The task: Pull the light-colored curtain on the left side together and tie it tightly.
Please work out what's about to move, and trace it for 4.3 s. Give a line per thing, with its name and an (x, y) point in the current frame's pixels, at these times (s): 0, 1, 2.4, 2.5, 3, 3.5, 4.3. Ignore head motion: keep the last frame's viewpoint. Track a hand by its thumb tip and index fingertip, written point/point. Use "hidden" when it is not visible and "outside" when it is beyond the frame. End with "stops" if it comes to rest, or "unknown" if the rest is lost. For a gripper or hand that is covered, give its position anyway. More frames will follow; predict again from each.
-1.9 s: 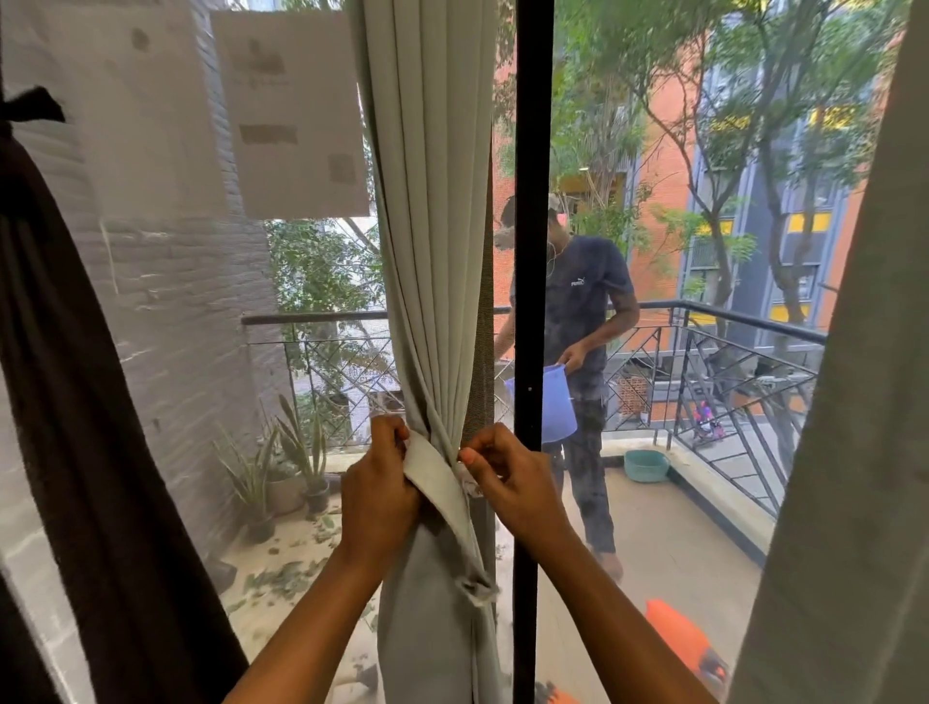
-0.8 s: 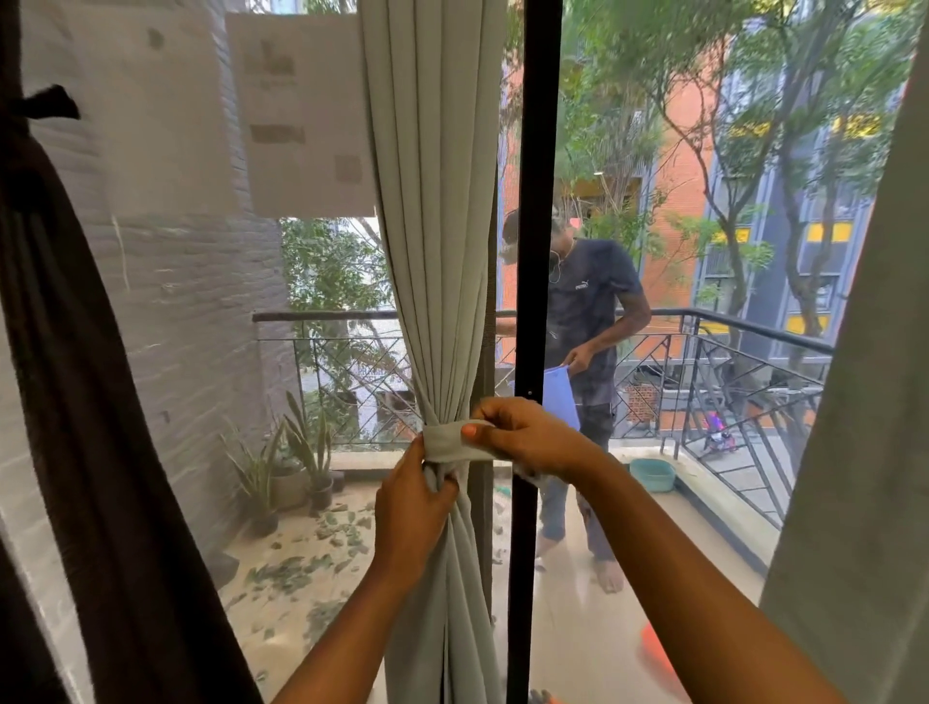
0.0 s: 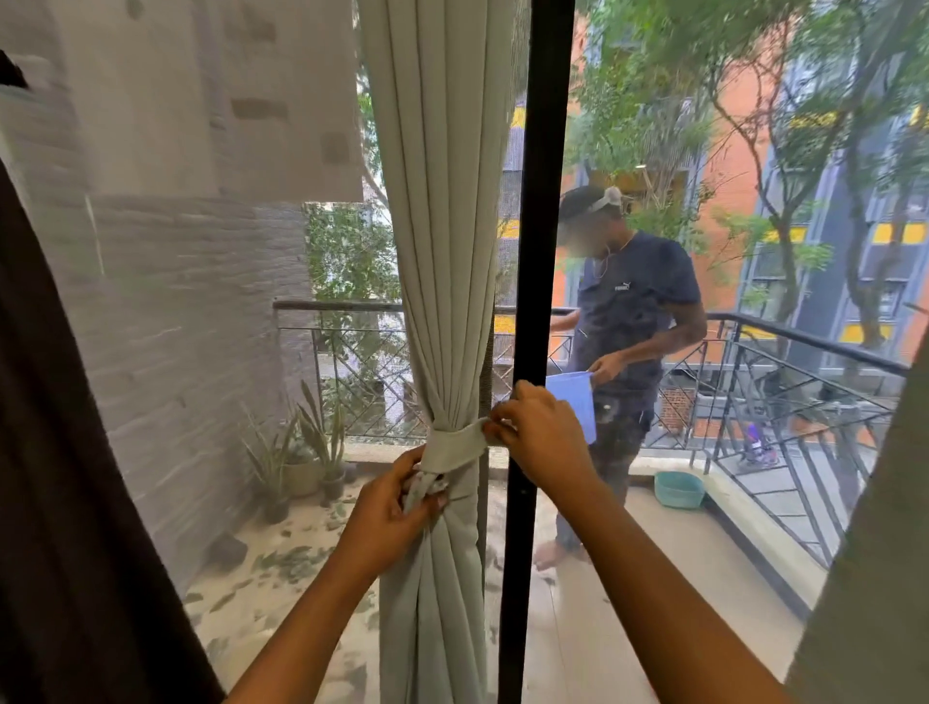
light grey curtain: (447, 363) (416, 383) (403, 388) (399, 387) (400, 391) (376, 399) (366, 396)
grey fabric curtain tieback: (456, 446) (417, 458) (398, 465) (396, 462) (393, 460) (368, 467) (361, 465)
left hand: (447, 496)/(443, 450) (381, 458)/(389, 438) (387, 480)/(385, 477) (391, 485)/(385, 475) (374, 479)/(364, 473) (333, 501)/(342, 479) (322, 486)/(335, 495)
right hand: (488, 419)/(492, 415) (410, 460)/(439, 413) (395, 502)/(406, 491) (389, 495)/(403, 492) (398, 502)/(405, 493) (362, 503)/(378, 496) (379, 496)/(380, 487)

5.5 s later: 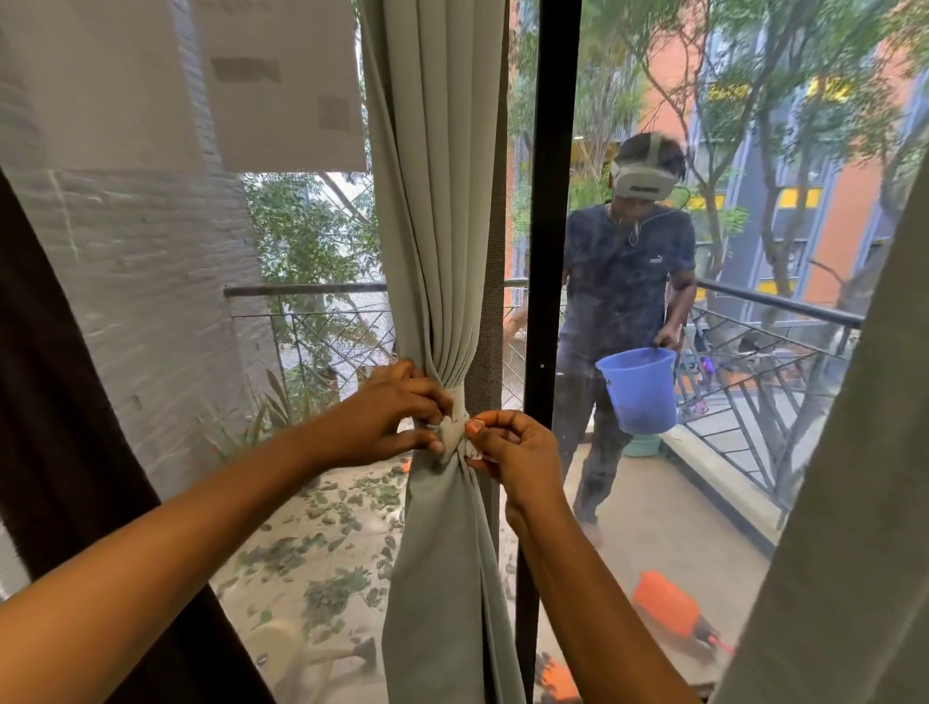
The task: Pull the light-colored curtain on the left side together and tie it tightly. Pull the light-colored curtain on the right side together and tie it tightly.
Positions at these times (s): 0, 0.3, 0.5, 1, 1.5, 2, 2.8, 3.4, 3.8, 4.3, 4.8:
light grey curtain: (440, 345) (439, 350) (439, 350) (436, 354) (429, 346) (445, 340) (467, 348) (471, 290) (457, 276) outside outside
grey fabric curtain tieback: (450, 418) (456, 423) (457, 424) (455, 427) (436, 411) (445, 405) (463, 421) (477, 424) (477, 424) hidden hidden
light grey curtain: (853, 494) (853, 494) (853, 494) (853, 494) (853, 494) (853, 494) (853, 494) (853, 494) (853, 494) (853, 494) outside
left hand: (451, 438)/(436, 434) (457, 435)/(435, 434) (458, 437)/(435, 435) (457, 425)/(448, 426) (432, 431)/(434, 423) (428, 424)/(431, 398) (451, 440)/(454, 428) (430, 260)/(432, 249) (536, 233)/(527, 171) outside outside
right hand: (468, 428)/(473, 424) (475, 421)/(483, 420) (481, 418)/(487, 416) (465, 431)/(472, 415) (469, 437)/(475, 412) (443, 432)/(459, 422) (458, 449)/(467, 414) (483, 244)/(505, 232) (584, 262)/(601, 247) outside outside

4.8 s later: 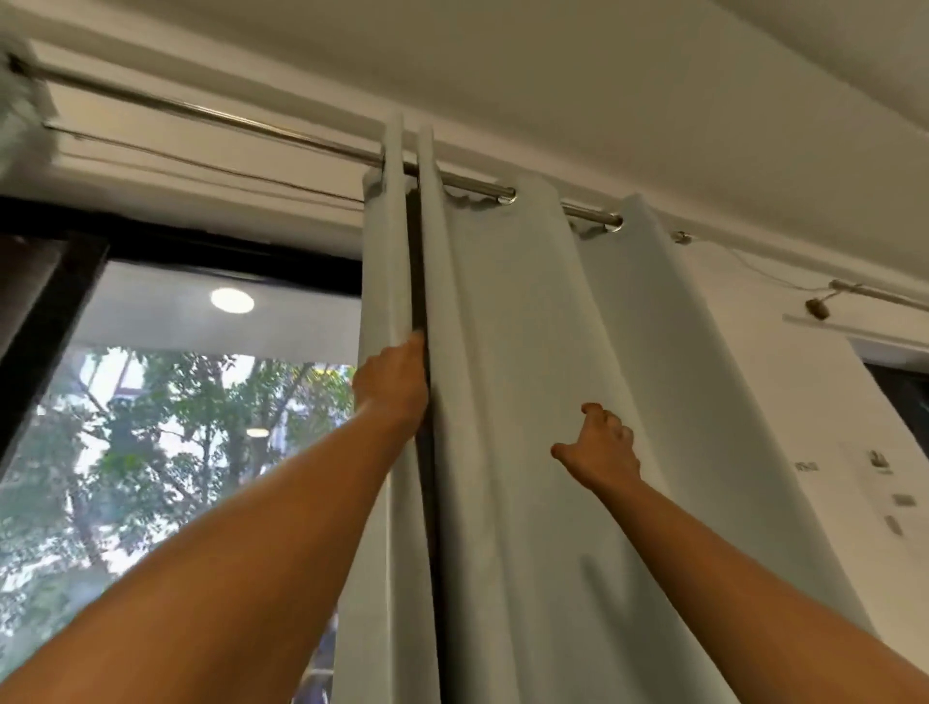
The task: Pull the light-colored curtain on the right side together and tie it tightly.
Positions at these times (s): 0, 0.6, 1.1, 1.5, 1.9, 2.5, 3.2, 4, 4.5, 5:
light grey curtain: (544, 464) (395, 430) (358, 416) (487, 437) (586, 421) (493, 409) (502, 415) (434, 401) (546, 415) (440, 463)
left hand: (403, 372)/(415, 326) (142, 311)/(156, 284) (202, 320)/(223, 297) (431, 329)/(370, 309) (491, 319)/(494, 310) (389, 324)/(385, 306) (410, 323)/(381, 294) (407, 313)/(408, 306) (512, 305)/(512, 303) (450, 375)/(466, 390)
right hand: (555, 446)/(589, 407) (409, 362)/(452, 329) (275, 281)/(261, 265) (502, 322)/(521, 304) (543, 344)/(582, 336) (461, 298)/(454, 292) (552, 339)/(597, 317) (476, 351)/(477, 318) (534, 324)/(518, 311) (479, 383)/(441, 392)

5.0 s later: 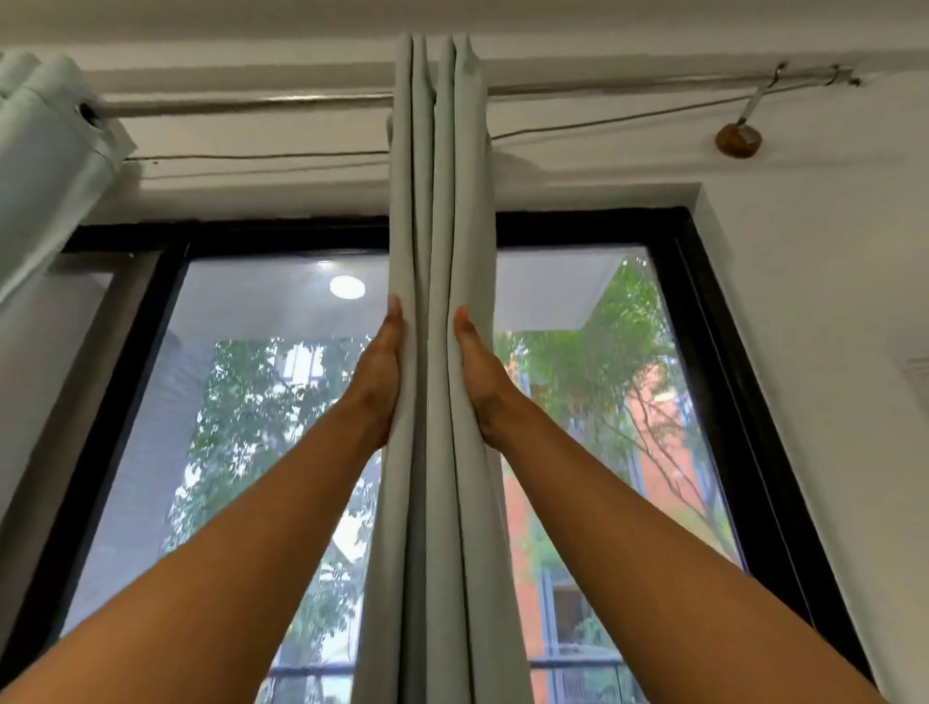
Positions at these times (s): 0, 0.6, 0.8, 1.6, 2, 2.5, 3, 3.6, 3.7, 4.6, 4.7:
light grey curtain: (440, 406) (432, 635) (429, 675) outside outside outside outside outside outside outside outside
left hand: (405, 300)/(446, 319) outside/(430, 678) outside outside outside outside outside outside outside outside outside
right hand: (455, 307)/(431, 326) outside/(429, 693) outside outside/(491, 697) outside outside outside outside outside outside outside

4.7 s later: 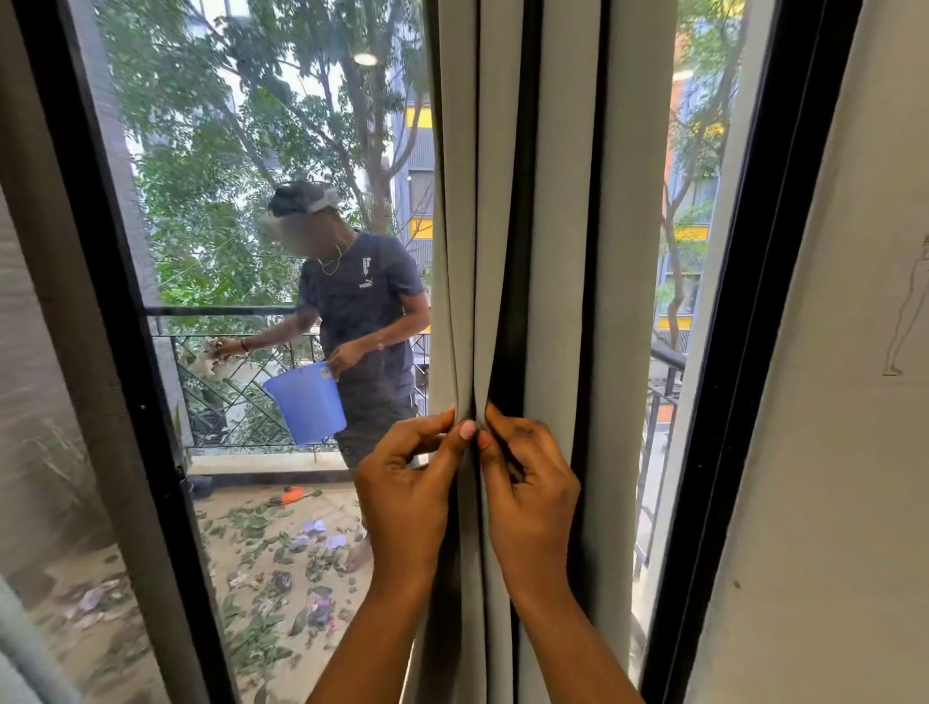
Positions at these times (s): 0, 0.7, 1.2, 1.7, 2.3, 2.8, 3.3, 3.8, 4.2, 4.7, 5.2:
light grey curtain: (534, 356) (540, 362) (534, 364) (539, 367) (542, 362) (534, 348) (560, 349) (563, 358) (559, 363) (523, 374) (531, 386)
left hand: (469, 425)/(458, 412) (471, 415)/(460, 407) (455, 418)/(453, 408) (485, 430)/(480, 414) (486, 406)/(484, 399) (523, 414)/(515, 398) (559, 422)/(561, 408) (561, 423)/(557, 411) (568, 419)/(535, 405) (525, 427)/(510, 404) (512, 430)/(513, 413)
right hand: (483, 435)/(492, 398) (492, 452)/(478, 432) (533, 410)/(541, 394) (498, 436)/(509, 418) (548, 428)/(550, 396) (576, 418)/(576, 396) (579, 433)/(576, 413) (584, 442)/(575, 403) (566, 449)/(554, 418) (548, 390)/(562, 360) (560, 384)/(565, 372)

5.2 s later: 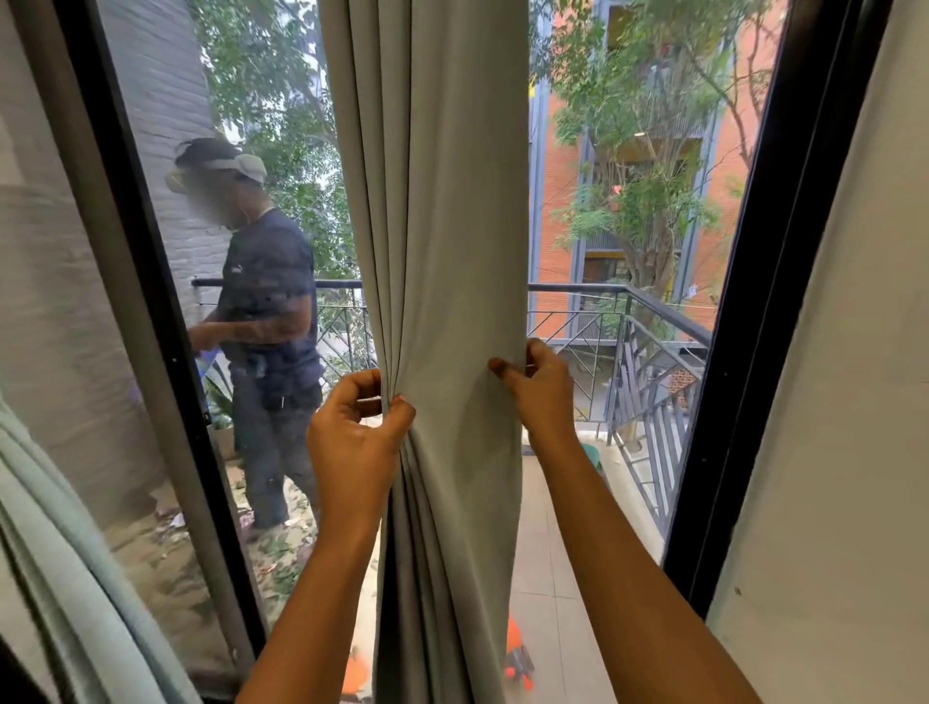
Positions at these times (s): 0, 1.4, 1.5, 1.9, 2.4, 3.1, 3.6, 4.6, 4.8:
light grey curtain: (447, 356) (435, 338) (430, 336) (406, 327) (390, 338) (402, 339) (408, 342) (418, 349) (421, 353)
left hand: (404, 394)/(398, 377) (432, 410)/(423, 394) (435, 414)/(420, 395) (402, 434)/(393, 418) (380, 455)/(375, 444) (340, 397)/(370, 401) (345, 424)/(336, 423) (395, 455)/(392, 438) (404, 461)/(404, 447)
right hand: (494, 357)/(507, 346) (447, 418)/(443, 396) (446, 409)/(442, 392) (416, 443)/(413, 417) (381, 473)/(393, 433) (403, 456)/(404, 450) (423, 442)/(431, 438) (403, 450)/(409, 429) (398, 442)/(408, 434)

